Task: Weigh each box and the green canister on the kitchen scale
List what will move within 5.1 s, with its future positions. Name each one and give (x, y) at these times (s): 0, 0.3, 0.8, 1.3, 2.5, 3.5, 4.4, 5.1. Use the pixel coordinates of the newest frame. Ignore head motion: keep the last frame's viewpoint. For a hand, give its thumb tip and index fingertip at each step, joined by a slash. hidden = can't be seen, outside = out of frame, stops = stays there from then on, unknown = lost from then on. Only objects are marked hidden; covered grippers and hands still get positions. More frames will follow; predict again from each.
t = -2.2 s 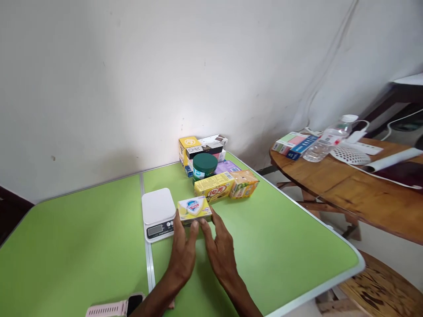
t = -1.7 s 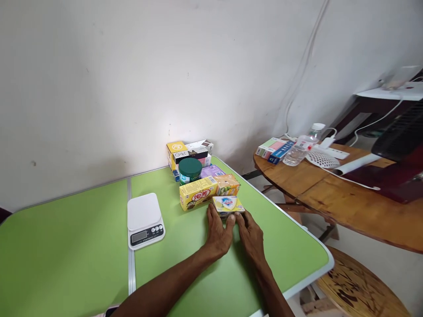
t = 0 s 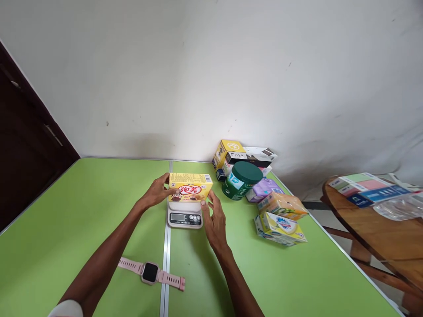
small white and yellow soap box: (280, 229) (280, 229) (280, 229) (280, 229) hidden (281, 227) (211, 194) (188, 191)
yellow snack box with red lettering: (190, 187) (190, 189) (190, 189) (190, 189) (119, 160) (115, 159) stops
left hand: (180, 190)/(178, 182) (174, 195)/(170, 177) (152, 186)/(158, 187) (167, 191)/(160, 180) (111, 166)/(108, 159) (270, 233)/(255, 206) (198, 202)/(203, 185) (177, 200)/(179, 184)
right hand: (204, 201)/(208, 188) (214, 203)/(213, 195) (222, 203)/(216, 199) (219, 202)/(215, 194) unknown

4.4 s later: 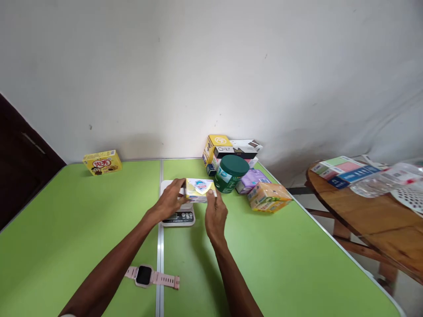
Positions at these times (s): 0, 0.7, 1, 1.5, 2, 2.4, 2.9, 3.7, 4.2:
small white and yellow soap box: (200, 190) (178, 190) (178, 191) (178, 191) (178, 191) (180, 190) (154, 182) (130, 173) (132, 163)
left hand: (188, 199)/(192, 182) (168, 200)/(170, 183) (154, 193)/(152, 184) (152, 191)/(149, 188) (155, 191)/(150, 183) (174, 203)/(170, 187) (146, 195)/(143, 183) (125, 181)/(121, 170) (97, 164)/(92, 165)
right hand: (212, 190)/(208, 184) (187, 188)/(187, 184) (208, 190)/(204, 185) (206, 191)/(202, 186) (200, 192)/(202, 183) (185, 199)/(187, 180) (157, 192)/(159, 181) (134, 180)/(136, 172) (133, 169)/(136, 161)

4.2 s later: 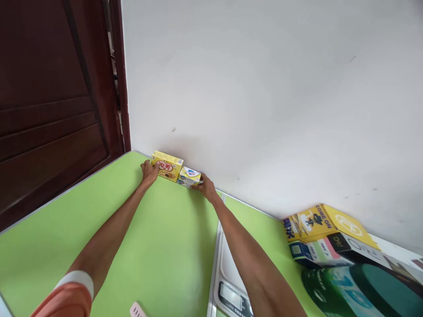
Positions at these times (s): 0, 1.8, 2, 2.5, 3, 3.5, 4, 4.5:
orange wrapped pack: hidden outside outside (259, 261) (247, 255) (247, 255) (247, 255) (259, 264)
left hand: (158, 162)/(151, 161) outside outside (266, 286)/(254, 248) (236, 279)/(227, 230) (208, 246)/(201, 229) (210, 249)/(201, 232) (273, 303)/(240, 228)
right hand: (189, 186)/(194, 177) outside outside (311, 296)/(271, 266) (315, 302)/(284, 268) (319, 313)/(284, 280) (322, 315)/(285, 280) outside/(292, 278)

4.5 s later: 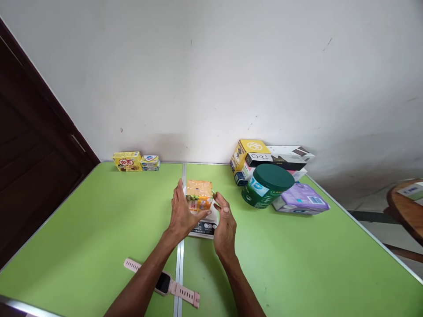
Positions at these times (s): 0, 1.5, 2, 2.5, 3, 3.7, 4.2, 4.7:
orange wrapped pack: (199, 195) (125, 173) (121, 169) stops
purple soft pack: (301, 199) (301, 199) (301, 199) (301, 199) (299, 198) (283, 266) (200, 204) (200, 204)
left hand: (207, 212)/(182, 179) (129, 176)/(121, 167) (123, 174)/(118, 175) (147, 182)/(130, 168) (223, 227)/(217, 204) (286, 306)/(252, 239) (194, 209)/(184, 193) (160, 199)/(164, 199)
right hand: (225, 207)/(216, 193) (125, 183)/(131, 175) (114, 183)/(124, 174) (349, 203)/(336, 200) (293, 183)/(297, 183) (301, 264)/(293, 258) (209, 199)/(206, 197) (237, 210)/(230, 206)

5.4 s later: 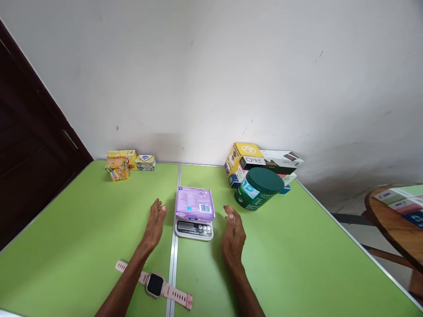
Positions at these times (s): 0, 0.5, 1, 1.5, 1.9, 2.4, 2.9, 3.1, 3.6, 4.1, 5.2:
purple soft pack: (195, 204) (176, 196) (140, 176) (136, 172) stops
green canister: (258, 188) (258, 188) (258, 188) (258, 188) (258, 188) (258, 190) (258, 193) (223, 182) (196, 188) (196, 189) (200, 190)
left hand: (163, 205)/(158, 198) (167, 209)/(162, 194) (137, 185)/(129, 177) (135, 181)/(124, 178) (153, 182)/(139, 174) unknown
right hand: (232, 214)/(226, 206) (183, 211)/(192, 194) unknown

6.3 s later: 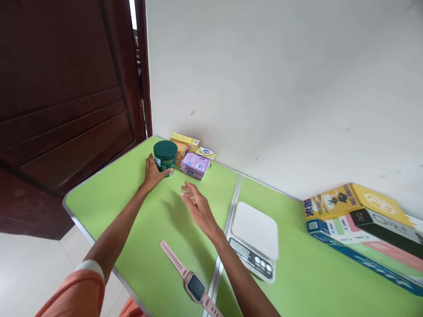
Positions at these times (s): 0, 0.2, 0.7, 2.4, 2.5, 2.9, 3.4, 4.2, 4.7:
pink smartwatch: (196, 287) (196, 287) (183, 282) outside (354, 300) outside outside outside outside
tall yellow box with round logo: (354, 202) (354, 202) (354, 202) hidden (357, 192) (344, 197) (270, 214) (275, 216) (275, 216)
left hand: (171, 171)/(156, 156) (194, 259)/(196, 225) (185, 295)/(190, 290) (337, 303)/(351, 307) (334, 288)/(378, 311) outside outside outside unknown
right hand: (182, 192)/(182, 182) (225, 238)/(218, 225) (311, 299)/(290, 277) unknown

